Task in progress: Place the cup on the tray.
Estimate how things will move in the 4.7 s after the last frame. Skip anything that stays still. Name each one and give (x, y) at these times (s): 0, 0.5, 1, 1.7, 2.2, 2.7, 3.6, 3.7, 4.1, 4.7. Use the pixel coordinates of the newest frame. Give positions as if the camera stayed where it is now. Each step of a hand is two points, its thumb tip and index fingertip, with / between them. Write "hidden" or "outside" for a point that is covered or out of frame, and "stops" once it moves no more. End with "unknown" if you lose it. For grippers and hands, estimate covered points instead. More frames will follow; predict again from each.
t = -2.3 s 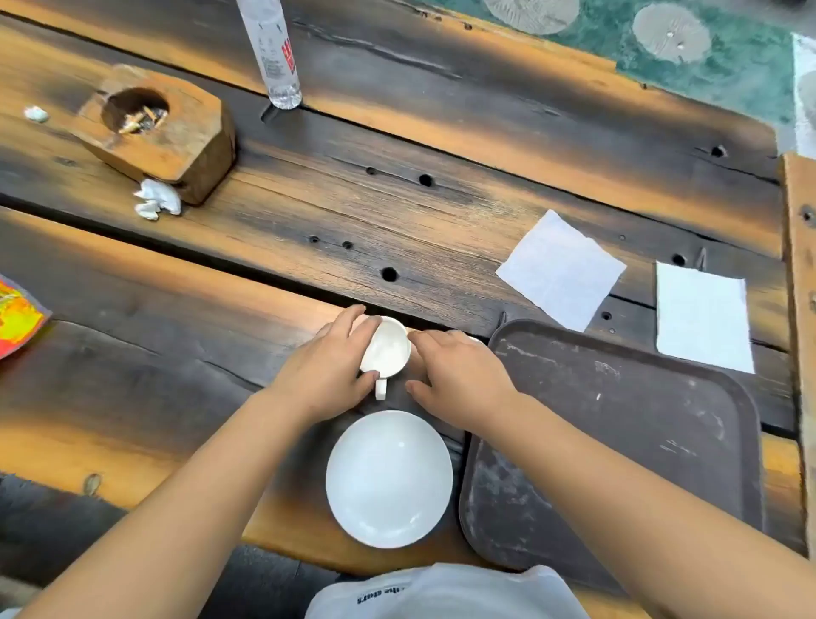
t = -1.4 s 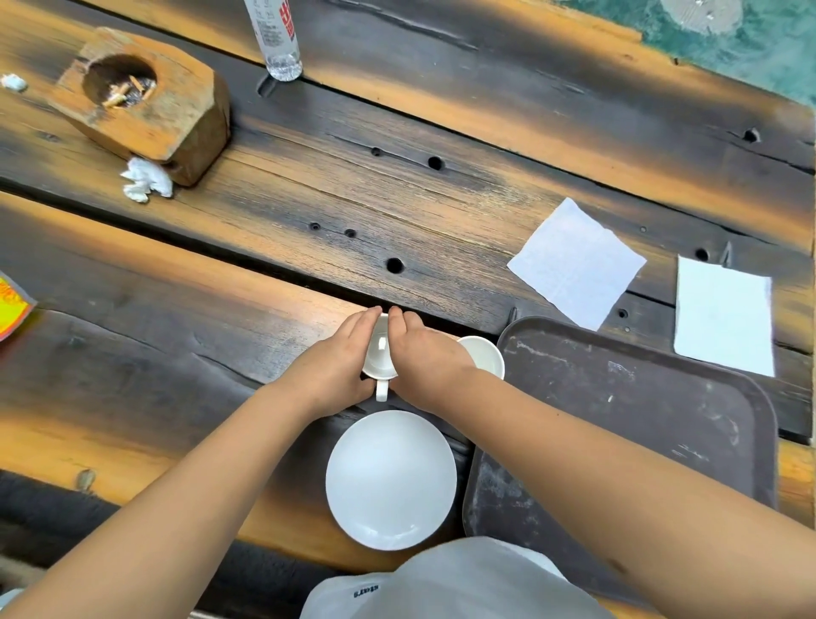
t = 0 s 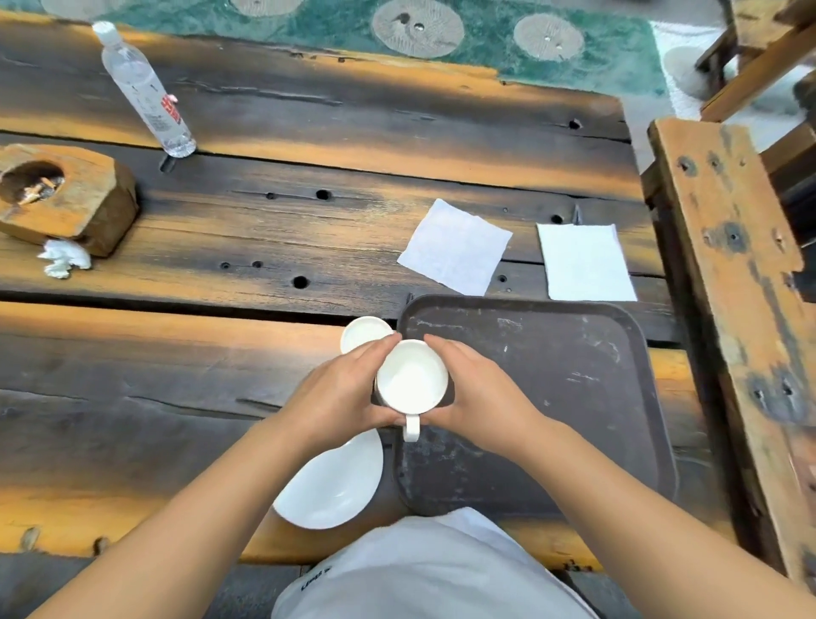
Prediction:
white mug: (412, 379) (492, 379) (569, 377) (608, 354) stops
left hand: (406, 418)/(400, 329) (495, 414)/(485, 330) (579, 406)/(561, 337) (620, 377)/(597, 319) (627, 369)/(618, 327) (614, 380)/(586, 319) (435, 416)/(421, 372) (409, 412)/(401, 369) (360, 380)/(358, 337) (359, 370)/(359, 311)
right hand: (407, 415)/(419, 331) (492, 409)/(505, 332) (575, 403)/(581, 336) (619, 373)/(620, 322) (616, 372)/(621, 319) (637, 385)/(652, 317) (488, 411)/(488, 365) (464, 409)/(465, 361) (398, 389)/(406, 346) (374, 372)/(383, 311)

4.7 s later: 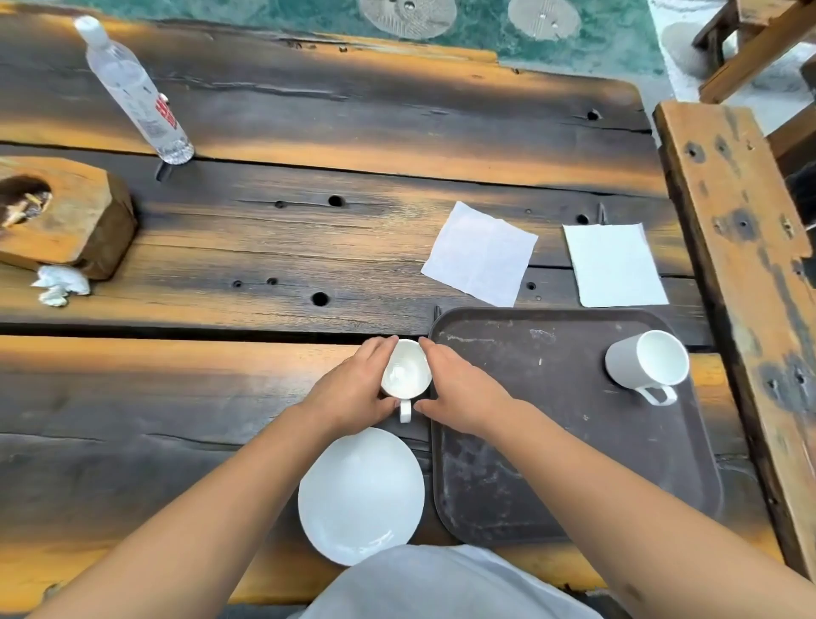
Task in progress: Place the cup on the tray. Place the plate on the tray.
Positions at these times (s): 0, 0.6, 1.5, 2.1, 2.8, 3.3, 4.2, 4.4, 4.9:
white mug: (407, 371) (403, 371) (427, 375) (518, 369) (516, 357) stops
left hand: (398, 398)/(394, 334) (405, 401)/(398, 333) (430, 411)/(417, 336) (528, 401)/(515, 334) (532, 385)/(513, 326) (541, 392)/(515, 327) (472, 452)/(443, 392) (426, 477)/(398, 420) (346, 506)/(315, 453)
right hand: (415, 401)/(420, 334) (410, 394)/(411, 335) (433, 405)/(439, 336) (527, 398)/(534, 336) (531, 380)/(532, 322) (533, 387)/(536, 333) (483, 478)/(478, 388) (453, 496)/(442, 422) (396, 502)/(400, 448)

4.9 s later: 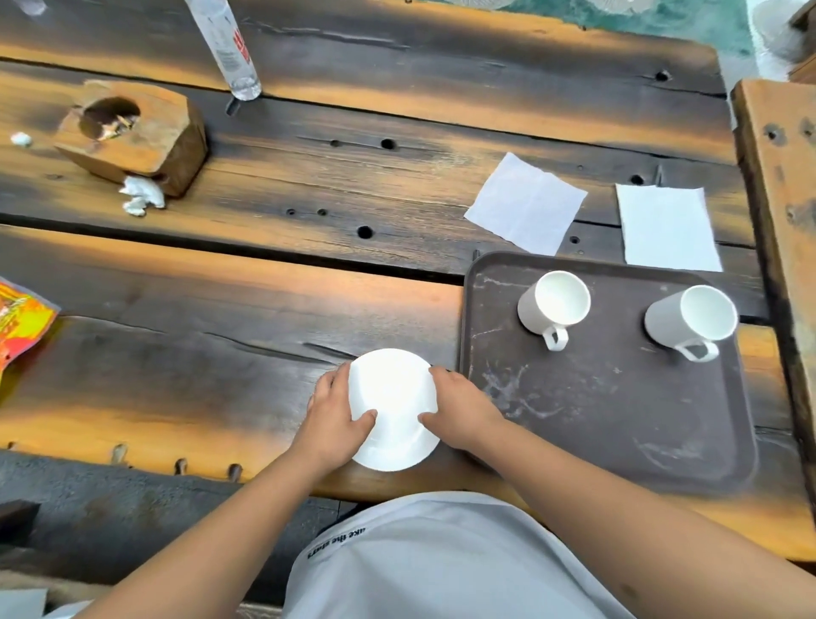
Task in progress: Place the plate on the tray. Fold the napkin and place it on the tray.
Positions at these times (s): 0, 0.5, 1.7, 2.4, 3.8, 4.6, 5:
white plate: (393, 410) (388, 413) (505, 419) (506, 408) stops
left hand: (373, 412)/(349, 363) (358, 404)/(347, 379) (488, 404)/(492, 376) (500, 387)/(503, 361) (583, 336)/(563, 274) (574, 254)/(555, 201) (543, 215)/(529, 184)
right hand: (420, 414)/(428, 371) (419, 412)/(431, 377) (594, 424)/(579, 395) (604, 399)/(586, 378) (613, 336)/(631, 281) (597, 252)/(621, 200) (557, 216)/(573, 179)

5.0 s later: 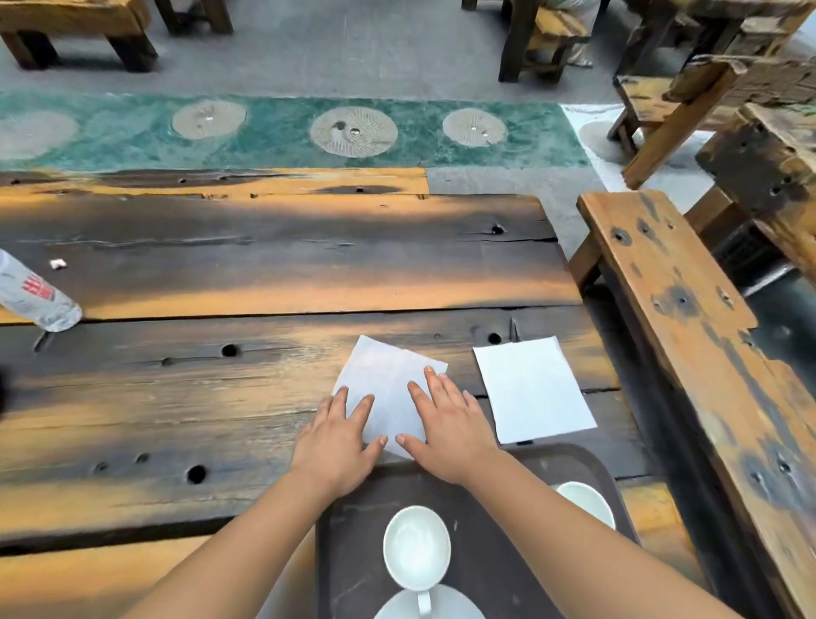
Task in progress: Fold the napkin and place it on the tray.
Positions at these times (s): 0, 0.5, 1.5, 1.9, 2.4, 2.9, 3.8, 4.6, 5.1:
white paper napkin: (389, 389) (389, 385) (391, 364) (392, 366) (397, 369) (397, 365) (397, 383) (401, 394) (416, 411)
left hand: (384, 432)/(369, 391) (380, 418)/(363, 379) (381, 420)/(381, 388) (380, 418)/(379, 386) (382, 421)/(382, 391) (380, 412)/(360, 365) (379, 398)/(372, 380) (363, 371)/(367, 366) (368, 405)/(368, 405)
right hand: (399, 431)/(413, 379) (406, 402)/(406, 367) (412, 395)/(423, 365) (413, 370)/(424, 344) (408, 326)/(408, 321) (413, 330)/(415, 330) (418, 395)/(415, 381) (435, 372)/(425, 366) (457, 409)/(460, 410)

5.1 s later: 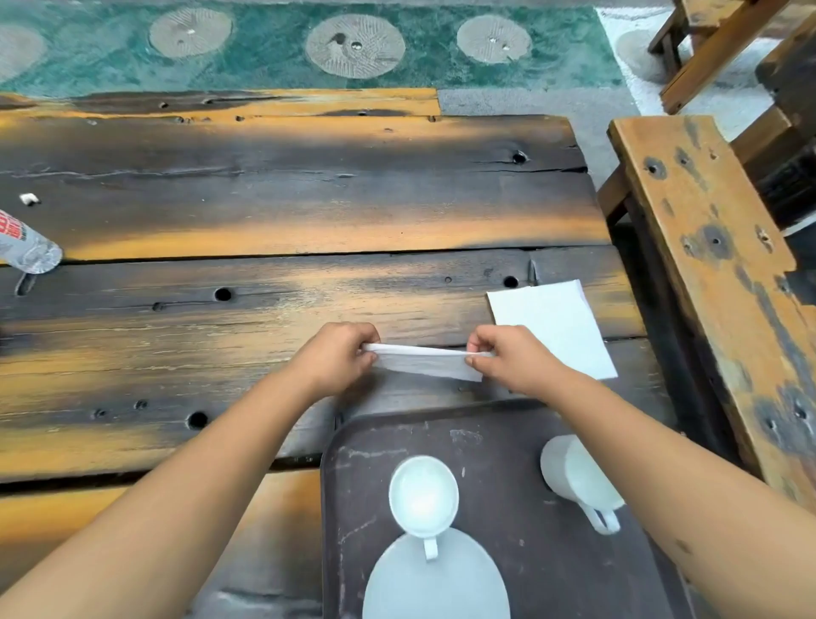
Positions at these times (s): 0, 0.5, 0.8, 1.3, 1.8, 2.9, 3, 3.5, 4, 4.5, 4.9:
white paper napkin: (425, 361) (489, 454) (552, 550) (586, 595) (568, 576) (564, 571) (563, 571) (579, 571) stops
left hand: (373, 355)/(373, 355) (437, 474)/(439, 473) (510, 582)/(520, 589) outside (536, 605)/(535, 585) outside/(570, 616) outside/(566, 617) outside/(581, 601) (618, 531)/(595, 452) (553, 387)/(542, 341) (521, 355)/(519, 321)
right hand: (469, 360)/(473, 360) (578, 484)/(584, 496) (653, 577)/(670, 601) (671, 613)/(662, 605) (645, 580)/(643, 583) outside/(622, 607) outside/(619, 606) outside/(631, 590) (659, 515)/(650, 442) (600, 378)/(600, 341) (568, 349)/(568, 318)

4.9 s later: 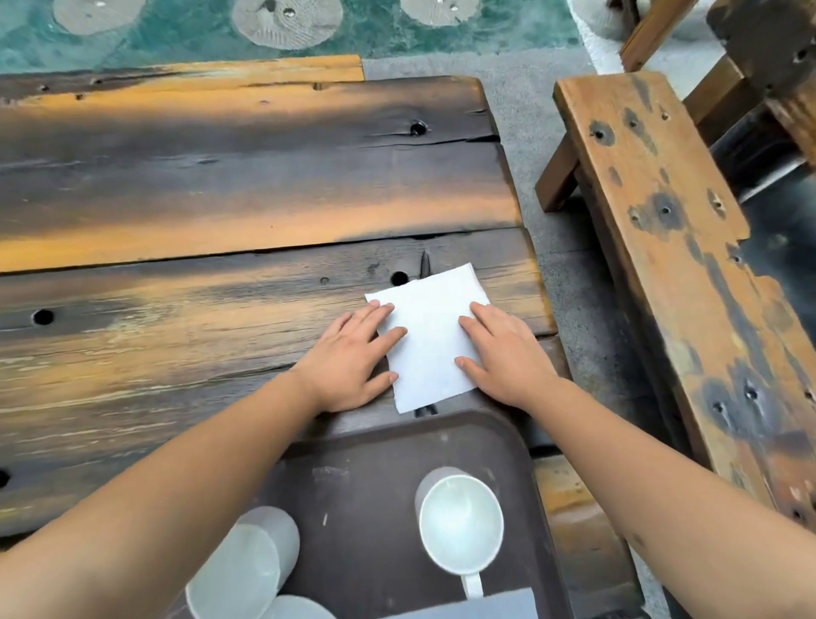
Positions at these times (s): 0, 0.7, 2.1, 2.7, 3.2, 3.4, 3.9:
left hand: (396, 371)/(401, 327) (392, 368)/(392, 333) (390, 378)/(400, 339) (389, 380)/(399, 341) (413, 300)/(403, 247) (429, 301)/(441, 256) (400, 328)/(397, 326)
right hand: (459, 357)/(463, 318) (467, 346)/(477, 318) (474, 278)/(481, 260) (461, 276)/(465, 263) (466, 290)/(467, 284) (464, 300)/(467, 292) (481, 334)/(476, 331)

